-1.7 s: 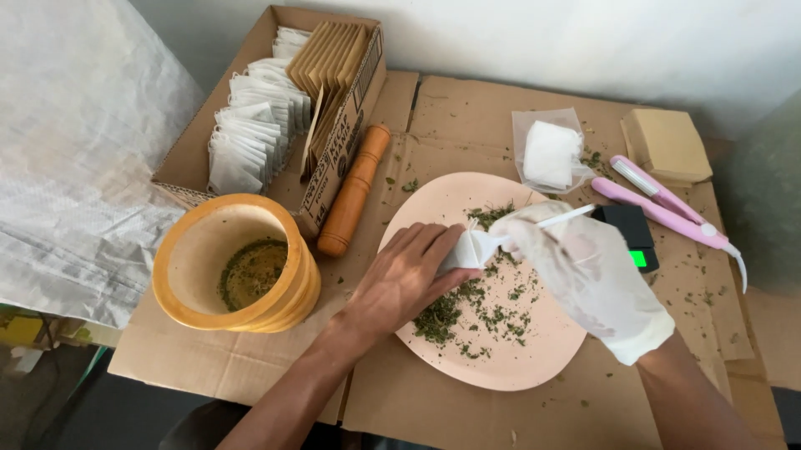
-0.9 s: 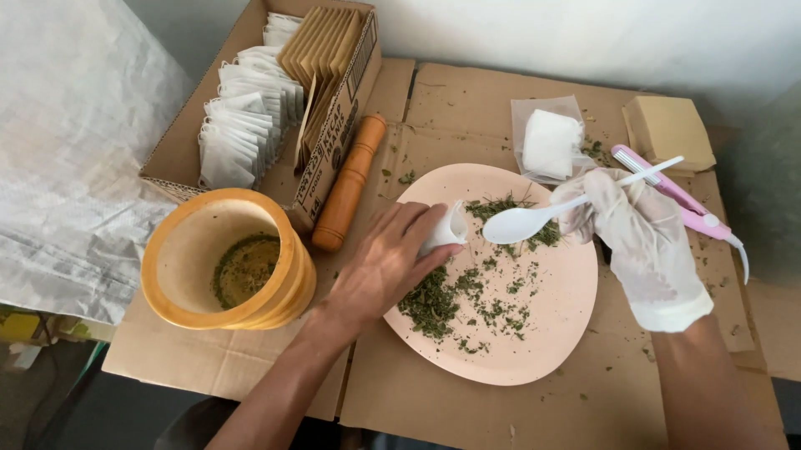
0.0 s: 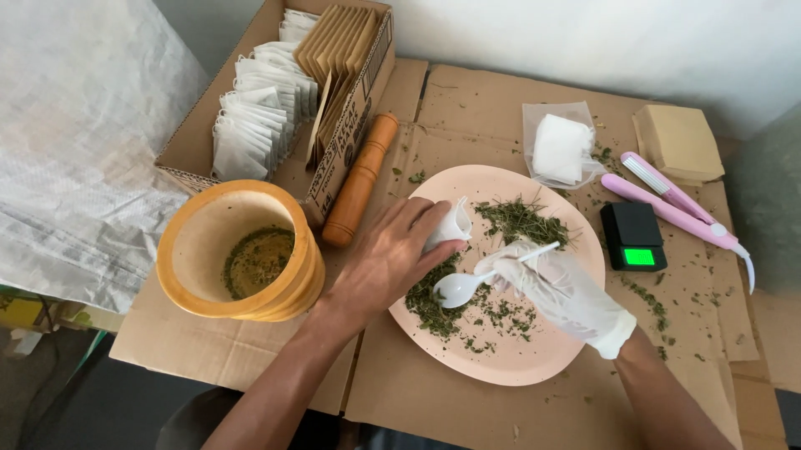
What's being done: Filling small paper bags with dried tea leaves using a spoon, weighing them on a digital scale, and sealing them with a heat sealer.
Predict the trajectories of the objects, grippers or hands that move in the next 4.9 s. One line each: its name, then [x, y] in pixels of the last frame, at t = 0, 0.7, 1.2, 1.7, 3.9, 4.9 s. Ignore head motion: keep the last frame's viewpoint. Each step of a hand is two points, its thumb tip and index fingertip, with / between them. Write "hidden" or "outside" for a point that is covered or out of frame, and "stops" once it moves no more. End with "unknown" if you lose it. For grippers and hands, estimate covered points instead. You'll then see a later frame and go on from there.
white plastic spoon: [489, 275] [542, 259] [494, 264] [529, 243] [517, 245] [504, 275]
white paper tea bag: [449, 226] [448, 230] [453, 231] [451, 234] [418, 233] [439, 237]
left hand: [461, 247]/[449, 206] [459, 253]/[452, 212] [463, 254]/[456, 215] [459, 256]/[456, 216] [381, 226]/[377, 226] [439, 263]/[443, 228]
right hand: [507, 254]/[493, 260] [554, 237]/[541, 247] [498, 240]/[489, 259] [544, 234]/[517, 239] [521, 241]/[500, 246] [513, 248]/[502, 270]

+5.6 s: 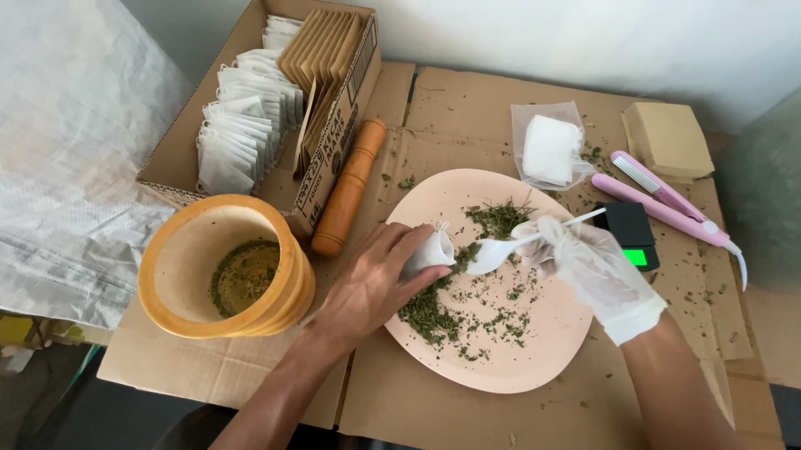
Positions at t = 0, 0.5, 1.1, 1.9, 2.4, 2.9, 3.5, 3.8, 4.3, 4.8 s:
white plastic spoon: [528, 239] [506, 239] [531, 222] [489, 275] [514, 283] [496, 270] [509, 251] [530, 241] [507, 258] [508, 272]
white paper tea bag: [431, 251] [440, 259] [423, 237] [415, 238] [416, 240] [420, 241] [421, 242] [424, 247] [448, 263] [437, 251]
left hand: [441, 273]/[435, 234] [449, 281]/[442, 241] [436, 264]/[422, 223] [431, 262]/[414, 224] [428, 264]/[414, 228] [433, 260]/[418, 224] [434, 263]/[421, 226] [436, 269]/[426, 231] [454, 288]/[447, 248] [447, 276]/[437, 222]
right hand: [535, 223]/[520, 236] [529, 228]/[507, 238] [539, 215]/[513, 223] [493, 264]/[479, 276] [511, 258]/[501, 281] [501, 249]/[493, 258] [513, 240]/[500, 244] [538, 230]/[523, 232] [500, 250]/[488, 253] [502, 289]/[478, 260]

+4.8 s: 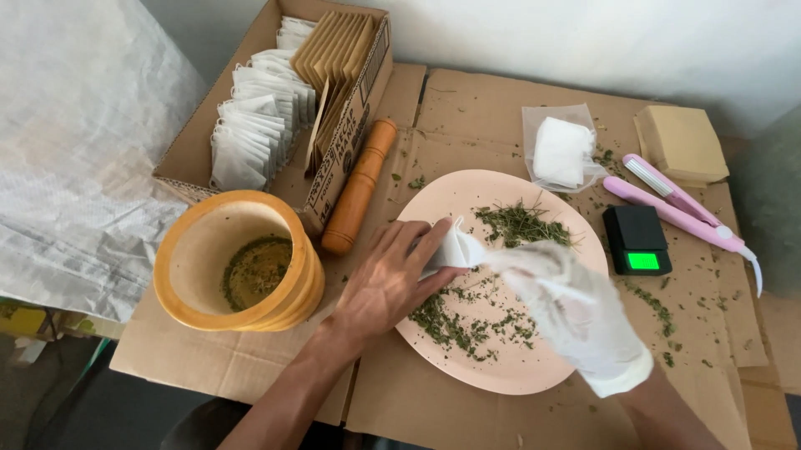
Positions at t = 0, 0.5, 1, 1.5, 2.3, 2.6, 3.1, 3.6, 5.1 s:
white plastic spoon: [519, 273] [549, 263] [508, 268] [530, 257] [488, 254] [565, 237] [529, 297] [538, 304] [538, 304]
white paper tea bag: [448, 250] [442, 236] [436, 231] [441, 235] [444, 245] [444, 237] [449, 244] [485, 262] [513, 266]
left hand: [457, 276]/[448, 221] [449, 259]/[440, 212] [446, 249]/[435, 211] [447, 254]/[437, 214] [460, 272]/[451, 224] [453, 255]/[444, 215] [457, 268]/[453, 223] [499, 285]/[493, 240] [498, 273]/[493, 261]
right hand: [513, 290]/[489, 260] [560, 260]/[538, 249] [518, 265]/[504, 280] [542, 245]/[520, 257] [494, 240]/[475, 242] [569, 229]/[543, 228] [595, 288]/[587, 280] [529, 254]/[522, 241] [491, 285]/[489, 253]

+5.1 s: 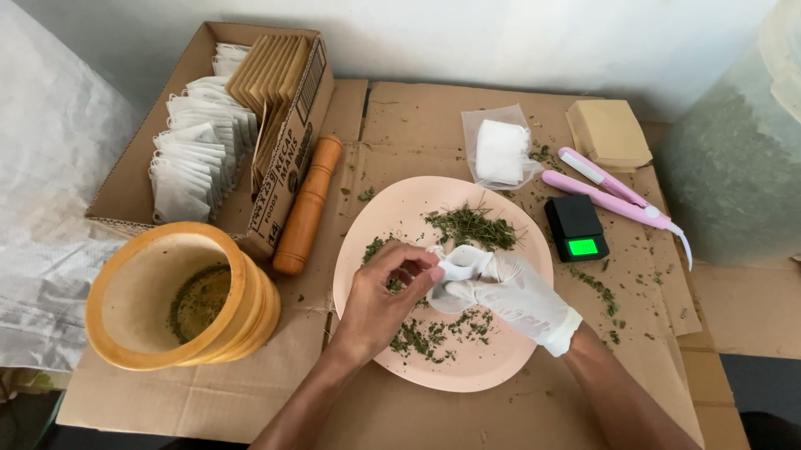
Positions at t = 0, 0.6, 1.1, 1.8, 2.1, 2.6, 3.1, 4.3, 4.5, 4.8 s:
white paper tea bag: [457, 265] [459, 259] [458, 257] [445, 272] [446, 297] [455, 298] [443, 309] [580, 208] [593, 207] [593, 207]
left hand: [441, 274]/[437, 263] [400, 243]/[408, 236] [402, 242]/[412, 237] [428, 269]/[430, 274] [434, 289]/[441, 298] [452, 304]/[453, 302] [457, 311]/[455, 306] [545, 265]/[553, 236] [574, 253]/[589, 214] [564, 256]/[577, 217]
right hand: [439, 286]/[436, 255] [441, 276]/[438, 252] [453, 278]/[449, 257] [431, 311]/[428, 275] [460, 278]/[454, 254] [459, 266]/[462, 247] [457, 272]/[452, 253] [598, 197]/[626, 185] stops

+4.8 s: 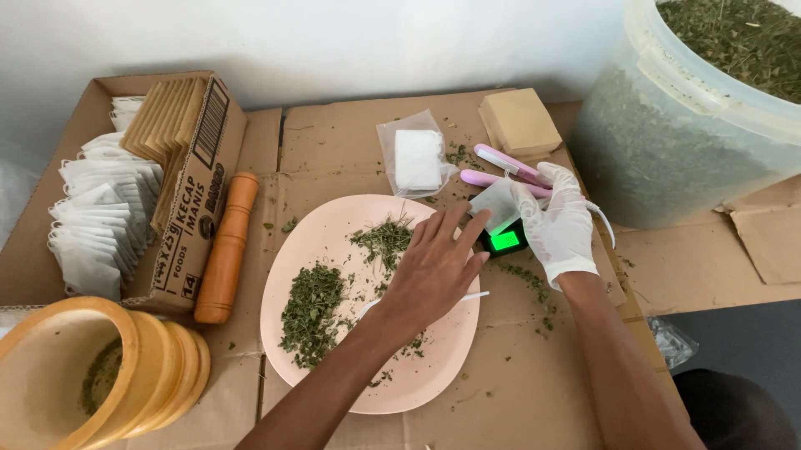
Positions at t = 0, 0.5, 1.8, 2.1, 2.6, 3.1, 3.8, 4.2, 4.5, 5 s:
white paper tea bag: [497, 205] [496, 207] [36, 213] [43, 264] [37, 251] [46, 255] [61, 261] stops
white paper tea bag: hidden hidden hidden hidden hidden hidden hidden hidden [421, 156] [404, 188]
left hand: [482, 255]/[487, 215] [437, 274]/[442, 237] [41, 227]/[34, 221] [52, 264]/[15, 192] [36, 266]/[20, 177] [124, 224]/[117, 182] [408, 169]/[403, 171] [417, 173]/[421, 163] [418, 181]/[420, 158] [370, 206]/[378, 203]
right hand: [513, 187]/[540, 167] [514, 184]/[529, 166] [83, 221]/[107, 199] [78, 256]/[98, 233] [71, 274]/[80, 232] [199, 230]/[202, 207] [423, 185]/[423, 168] [430, 180]/[440, 171] [433, 171]/[437, 166] [445, 174]/[438, 173]

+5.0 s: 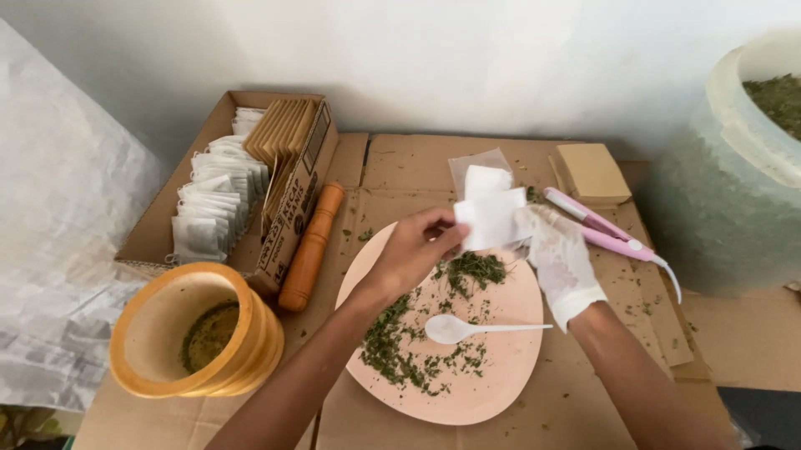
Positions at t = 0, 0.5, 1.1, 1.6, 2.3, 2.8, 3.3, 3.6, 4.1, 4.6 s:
white paper tea bag: [491, 219] [437, 284] [421, 293] [424, 303] [425, 311] [429, 321] [424, 326] [438, 324] [420, 306] [380, 288]
left hand: [464, 230]/[467, 228] [401, 280]/[407, 286] [430, 309]/[438, 309] [427, 311]/[430, 313] [415, 305]/[418, 317] [419, 306]/[423, 315] [429, 318]/[431, 312] [451, 353]/[448, 299] [434, 324]/[430, 287] [404, 307]/[392, 260]
right hand: [527, 213]/[518, 211] [467, 287]/[458, 281] [428, 319]/[436, 313] [442, 308]/[444, 297] [435, 327]/[424, 310] [422, 340]/[416, 322] [439, 355]/[436, 342] [452, 350]/[440, 334] [444, 324]/[429, 306] [469, 334]/[474, 314]

